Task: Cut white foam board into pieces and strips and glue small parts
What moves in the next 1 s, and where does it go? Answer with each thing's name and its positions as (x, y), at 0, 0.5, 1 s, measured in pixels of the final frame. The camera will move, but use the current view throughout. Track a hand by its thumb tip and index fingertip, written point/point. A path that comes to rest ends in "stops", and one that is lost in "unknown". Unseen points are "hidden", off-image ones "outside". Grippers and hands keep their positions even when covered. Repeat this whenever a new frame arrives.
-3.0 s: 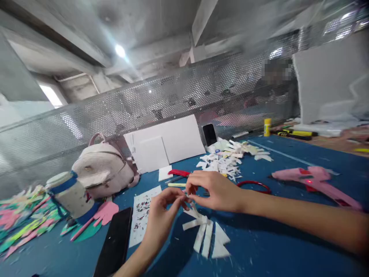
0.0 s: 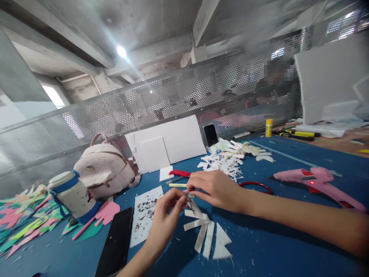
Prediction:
right hand: (191, 193)/(191, 193) (196, 202)/(206, 207) (200, 208)/(203, 211)

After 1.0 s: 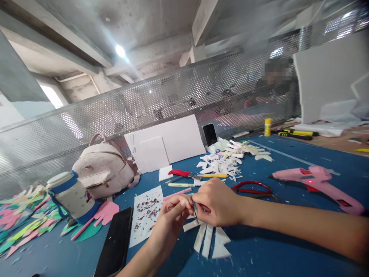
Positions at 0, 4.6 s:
scissors with red and yellow handles: (238, 189) (227, 231)
left hand: (190, 199)/(192, 207) (187, 206)/(196, 211)
right hand: (199, 208)/(202, 211) (222, 217)/(240, 261)

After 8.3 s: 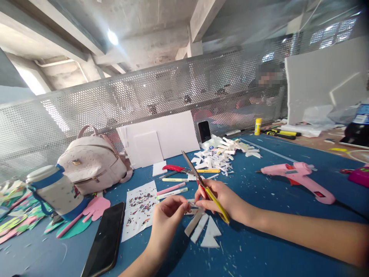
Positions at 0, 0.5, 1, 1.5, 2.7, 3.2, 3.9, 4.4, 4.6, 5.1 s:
scissors with red and yellow handles: (206, 190) (207, 187) (206, 193) (205, 195) (239, 191) stops
left hand: (189, 202)/(189, 206) (176, 191)/(179, 195) (177, 193)/(178, 191) (181, 196)/(181, 198) (183, 195)/(182, 194) (183, 194)/(181, 194) (185, 197)/(183, 196) (182, 194)/(183, 199) stops
right hand: (195, 204)/(201, 199) (201, 195)/(209, 188) (201, 202)/(211, 190) (200, 204)/(210, 194) (191, 198)/(186, 193) (187, 192)/(187, 194) (187, 191)/(186, 194) (187, 193)/(186, 198) (188, 194)/(185, 197) (188, 197)/(186, 196)

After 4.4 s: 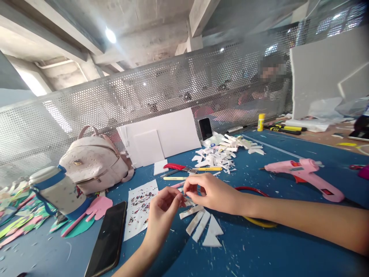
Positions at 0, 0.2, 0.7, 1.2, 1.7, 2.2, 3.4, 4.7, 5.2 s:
foam fishbone ornament on a string: (200, 222) (200, 222) (200, 222) (199, 222) (199, 222) (200, 225) (189, 211) (174, 180) (171, 182)
left hand: (183, 194)/(184, 199) (182, 193)/(183, 198) (182, 193)/(184, 199) (183, 194)/(184, 200) (185, 195)/(187, 203) (185, 202)/(186, 213) (168, 154)/(171, 159) (161, 145)/(170, 145) (165, 149)/(171, 146)
right hand: (188, 193)/(187, 197) (188, 193)/(186, 196) (188, 196)/(187, 195) (186, 194)/(187, 197) (189, 195)/(190, 198) (192, 201)/(192, 202) (188, 202)/(174, 194) unknown

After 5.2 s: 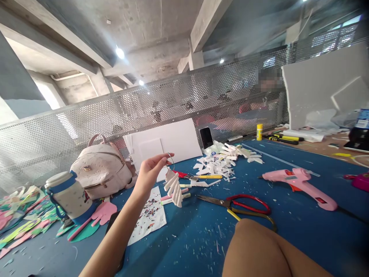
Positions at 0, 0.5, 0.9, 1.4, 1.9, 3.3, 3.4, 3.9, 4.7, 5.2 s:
foam fishbone ornament on a string: (174, 188) (180, 190) (171, 192) (168, 195) (165, 188) (180, 209) (179, 203) (205, 197) (199, 195) (198, 192)
left hand: (169, 157)/(174, 155) (169, 159)/(167, 153) (167, 158)/(166, 153) (151, 150)/(154, 145) (138, 148)/(144, 141) (174, 159)/(172, 150) (177, 162)/(176, 150) (208, 189)/(206, 184) (205, 186)/(204, 184) (196, 174)/(201, 181)

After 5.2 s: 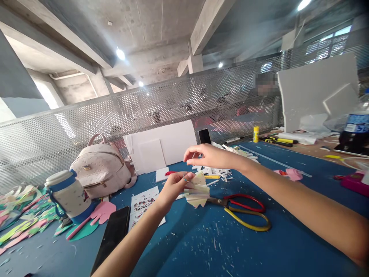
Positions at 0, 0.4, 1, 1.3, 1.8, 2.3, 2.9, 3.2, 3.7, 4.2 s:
foam fishbone ornament on a string: (197, 190) (194, 193) (157, 195) (164, 197) (165, 195) (173, 183) (174, 196) (187, 245) (191, 235) (191, 234)
left hand: (195, 173)/(199, 180) (182, 162)/(195, 175) (153, 148)/(169, 150) (148, 148)/(165, 147) (141, 148)/(156, 147) (144, 149)/(158, 148) (157, 157)/(159, 160) (174, 185)/(175, 188) (175, 184)/(174, 184) (176, 180)/(175, 182)
right hand: (188, 163)/(186, 163) (184, 177)/(182, 170) (173, 199)/(159, 193) (174, 201)/(159, 193) (178, 203)/(163, 195) (185, 188)/(177, 185) (189, 203)/(183, 199) (211, 225)/(198, 224) (199, 205)/(195, 207) (177, 189)/(177, 188)

